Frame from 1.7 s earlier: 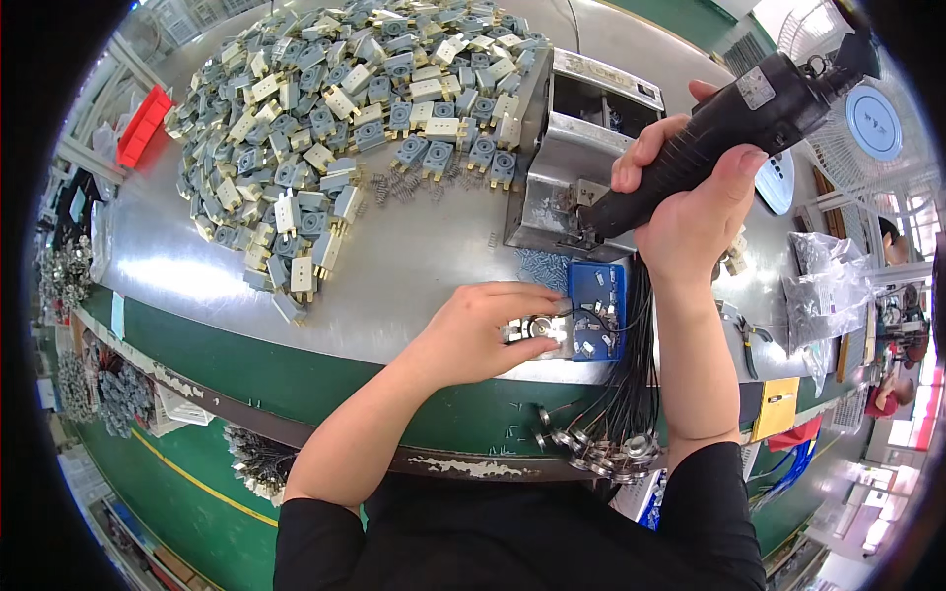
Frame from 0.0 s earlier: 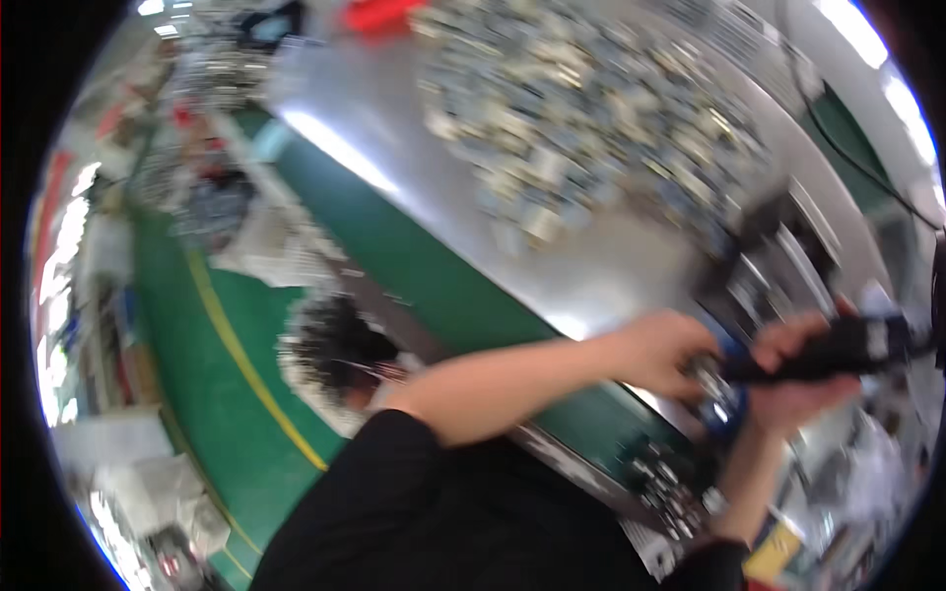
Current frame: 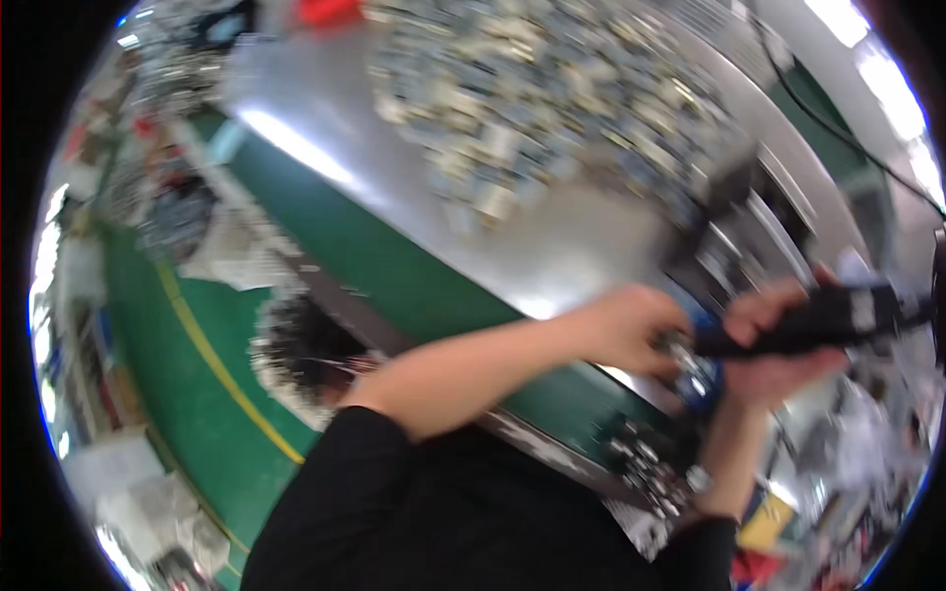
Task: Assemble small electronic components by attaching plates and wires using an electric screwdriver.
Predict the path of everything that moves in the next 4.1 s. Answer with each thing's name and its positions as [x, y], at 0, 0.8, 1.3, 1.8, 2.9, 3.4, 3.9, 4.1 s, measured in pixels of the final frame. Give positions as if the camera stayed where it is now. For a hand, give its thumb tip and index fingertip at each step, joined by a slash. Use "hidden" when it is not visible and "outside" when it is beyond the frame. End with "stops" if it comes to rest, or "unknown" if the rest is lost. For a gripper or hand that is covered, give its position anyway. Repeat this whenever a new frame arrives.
black electric screwdriver: [810, 322] [792, 339] [785, 366] [782, 354] [782, 366] [826, 353] [838, 364] [841, 343]
left hand: [669, 373]/[686, 337] [672, 374]/[676, 348] [672, 374]/[681, 349] [674, 373]/[681, 347] [677, 374]/[678, 349] [677, 377]/[686, 348] [649, 411]/[654, 393] [662, 396]/[679, 367]
right hand: [843, 369]/[817, 256] [829, 392]/[788, 270] [782, 470]/[775, 318] [796, 436]/[778, 278] [830, 457]/[778, 315] [888, 415]/[846, 263] [898, 419]/[859, 272] [895, 410]/[848, 265]

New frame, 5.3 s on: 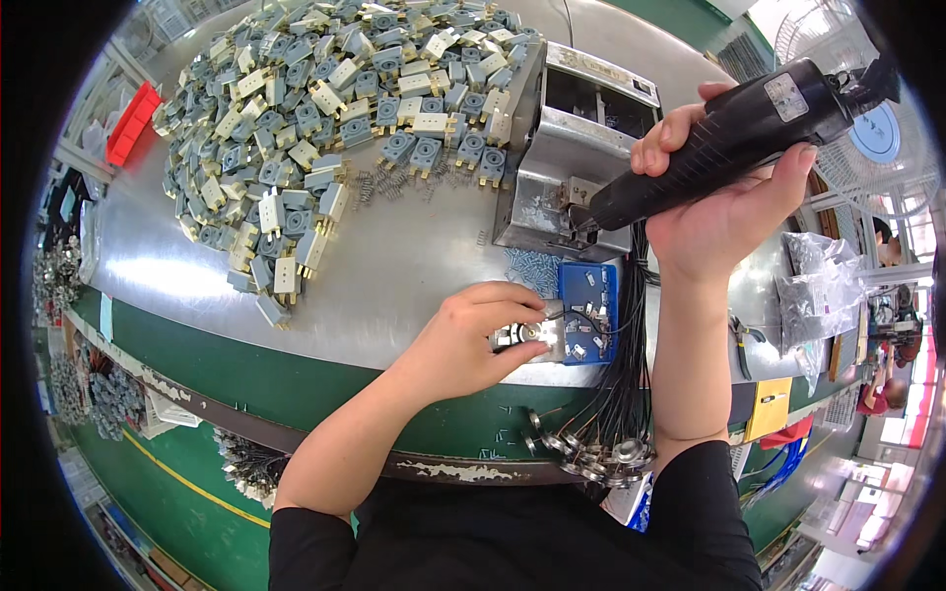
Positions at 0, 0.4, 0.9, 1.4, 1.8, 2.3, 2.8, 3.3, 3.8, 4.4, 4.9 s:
black electric screwdriver: [717, 145] [706, 169] [638, 253] [628, 274] [631, 311] [640, 318] [623, 341] [694, 246] [664, 212] [718, 209] [718, 209]
thermostat assembly with metal cap and wire: [525, 332] [521, 334] [522, 333] [521, 332] [521, 333] [523, 333] [522, 332] [526, 332] [528, 353] [525, 332] [531, 330]
left hand: [539, 350]/[541, 320] [536, 350]/[536, 321] [545, 349]/[536, 321] [547, 350]/[533, 326] [546, 350]/[536, 324] [545, 352]/[531, 330] [541, 350]/[540, 322] [542, 346]/[543, 317] [537, 363]/[538, 341] [520, 339]/[517, 314] [527, 337]/[524, 318]
right hand: [821, 156]/[688, 73] [829, 176]/[664, 85] [803, 275]/[581, 142] [794, 312]/[579, 167] [781, 406]/[606, 191] [785, 415]/[615, 233] [749, 439]/[598, 251] [837, 295]/[658, 111] [714, 255]/[661, 150] [560, 346]/[558, 304] [549, 341]/[545, 308]

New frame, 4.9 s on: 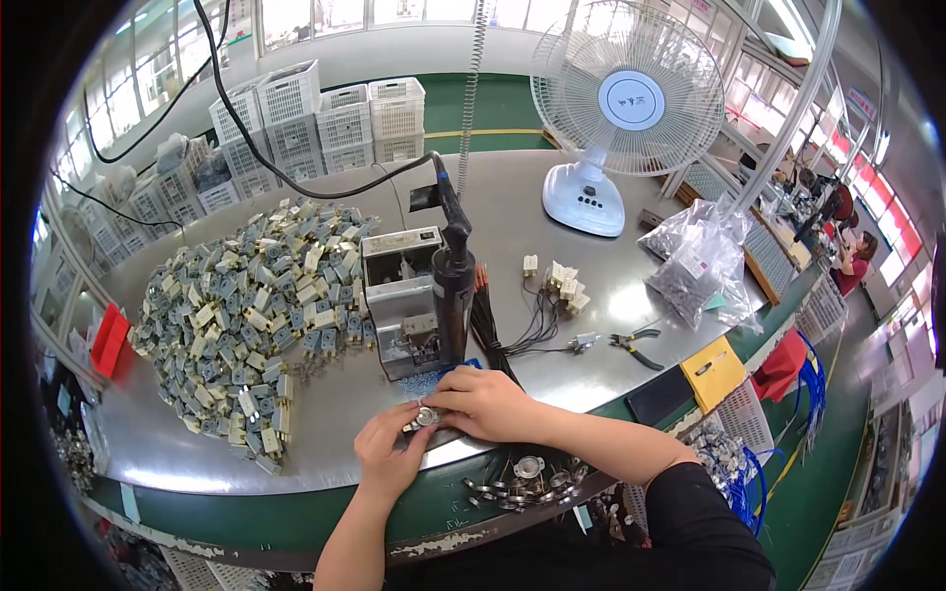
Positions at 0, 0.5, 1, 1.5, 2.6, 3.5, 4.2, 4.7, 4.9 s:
thermostat assembly with metal cap and wire: [423, 418] [434, 434] [534, 241] [533, 272] hidden hidden hidden hidden hidden
round metal capsule with black wire: hidden hidden hidden [465, 469] [465, 473] [394, 454] [428, 438] [441, 446] [434, 456]
left hand: [431, 427]/[417, 414] [452, 446]/[415, 420] [496, 490]/[504, 477] [467, 462]/[462, 457] [460, 471]/[457, 447] [409, 465]/[393, 452] [428, 443]/[440, 421] [440, 457]/[455, 431] [435, 472]/[442, 445]
right hand: [446, 424]/[428, 403] [451, 439]/[446, 414] [520, 245]/[540, 245] [507, 376]/[514, 371] [499, 380]/[508, 393] [441, 445]/[431, 435] [442, 432]/[444, 422] [455, 439]/[461, 433] [448, 447]/[458, 439]

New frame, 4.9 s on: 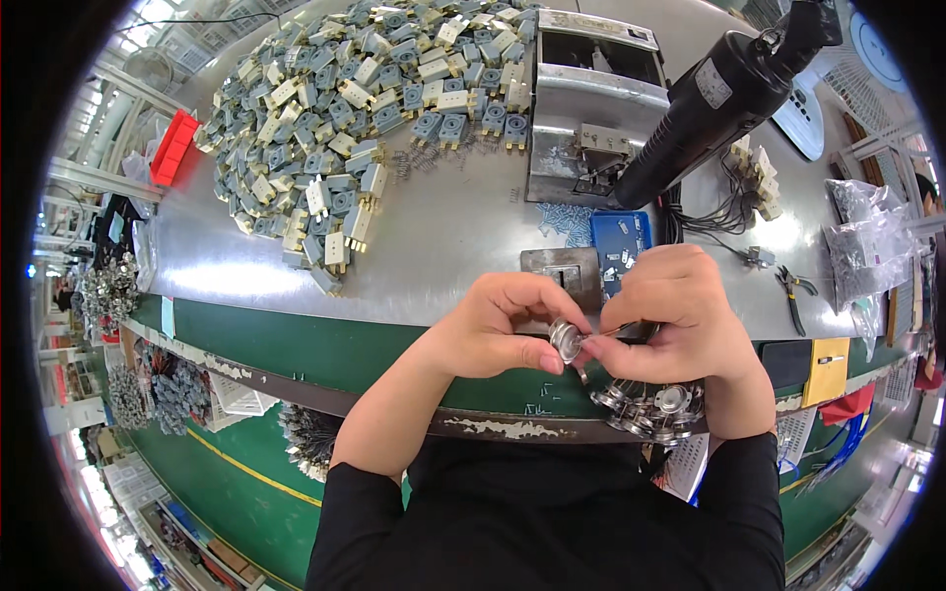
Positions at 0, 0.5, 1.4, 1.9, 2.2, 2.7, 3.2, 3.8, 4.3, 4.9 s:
round metal capsule with black wire: [566, 341] [549, 307] [563, 237] [589, 276] [589, 259] [555, 295] [553, 276] [595, 303] [542, 316] [633, 277]
grey and cream switch block: [334, 248] [334, 248] [334, 248] [334, 248] [334, 248] [334, 248] [334, 248] [344, 245] [374, 264] [423, 276]
left hand: [556, 364]/[579, 326] [565, 340]/[532, 300] [556, 245]/[549, 234] [567, 261]/[583, 284] [582, 268]/[588, 264] [555, 302]/[575, 306] [560, 287]/[571, 284] [355, 264]/[331, 245] [383, 282]/[357, 244] [429, 309]/[395, 253]
right hand: [593, 339]/[614, 334] [572, 296]/[584, 296] [610, 261]/[594, 228] [629, 282]/[613, 257] [626, 278]/[610, 249] [592, 293]/[565, 275] [603, 300]/[567, 266] [647, 276]/[641, 248] [650, 266]/[639, 261] [653, 267]/[659, 251]

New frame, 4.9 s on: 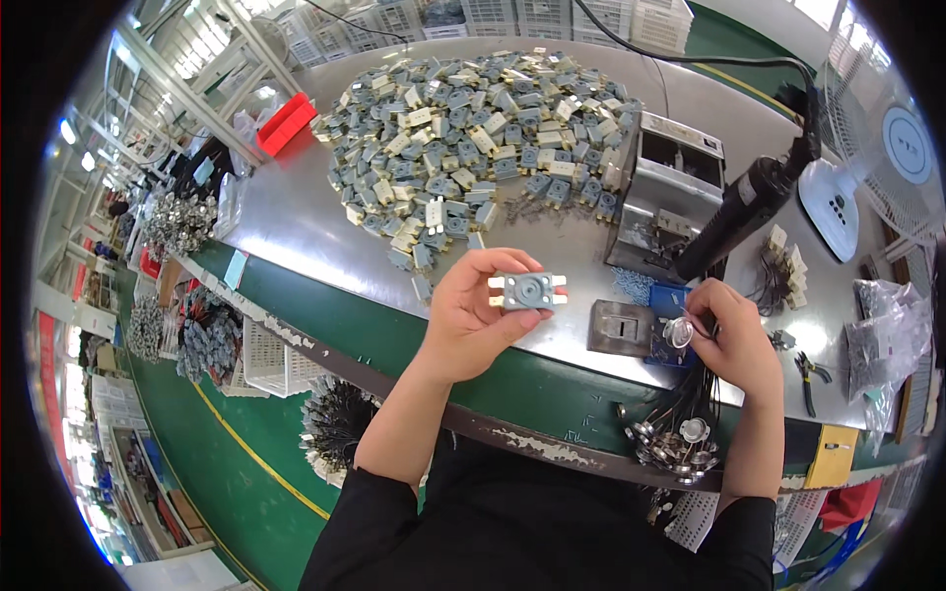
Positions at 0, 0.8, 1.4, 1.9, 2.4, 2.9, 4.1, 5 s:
round metal capsule with black wire: [677, 332] [703, 331] [693, 346] [667, 366] [695, 298] [686, 295] [622, 324] [622, 329]
grey and cream switch block: [528, 291] [616, 330] [621, 329] [621, 329] [621, 329] [621, 329] [607, 326] [608, 333]
left hand: [530, 315]/[518, 265] [631, 354]/[620, 325] [591, 269]/[593, 248] [582, 273]/[578, 265] [618, 315]/[620, 307] [616, 335]/[623, 319] [625, 343]/[626, 315] [623, 346]/[631, 321]
right hand: [694, 327]/[700, 314] [708, 328]/[716, 311] [711, 341]/[688, 321] [696, 376]/[686, 370] [714, 315]/[698, 318] [709, 311]/[697, 314] [651, 324]/[645, 317] [653, 326]/[648, 317]

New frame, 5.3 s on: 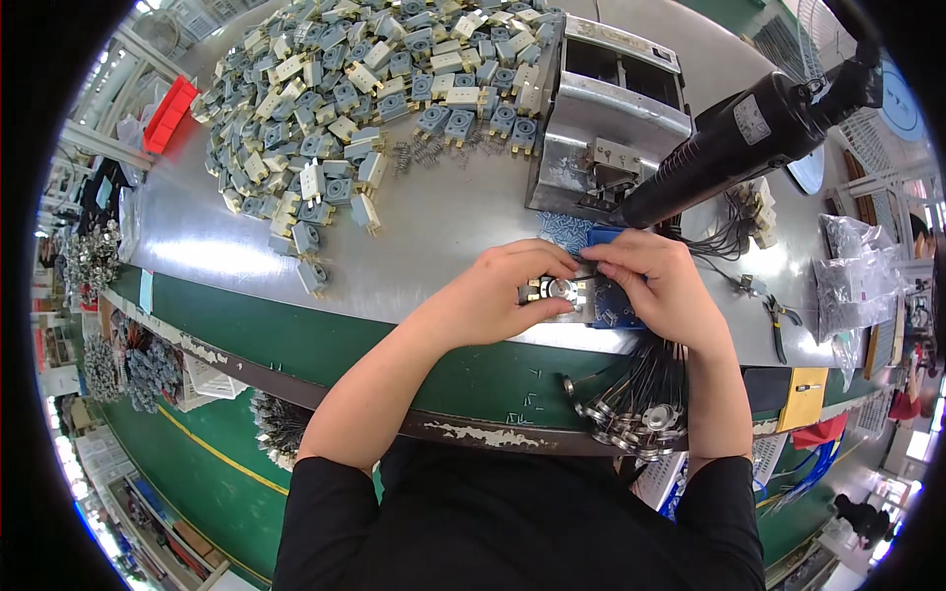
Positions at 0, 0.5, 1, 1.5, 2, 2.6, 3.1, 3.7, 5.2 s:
black electric screwdriver: [720, 151] [720, 151] [720, 151] [720, 151] [724, 128] [737, 96] [728, 99] [717, 199] [700, 255]
right hand: [610, 270]/[593, 254] [617, 272]/[606, 264] [593, 277]/[565, 242] [621, 284]/[619, 248] [791, 154]/[664, 76] [836, 115]/[709, 35] [824, 124]/[694, 46] [820, 254]/[656, 115] [777, 372]/[632, 185]

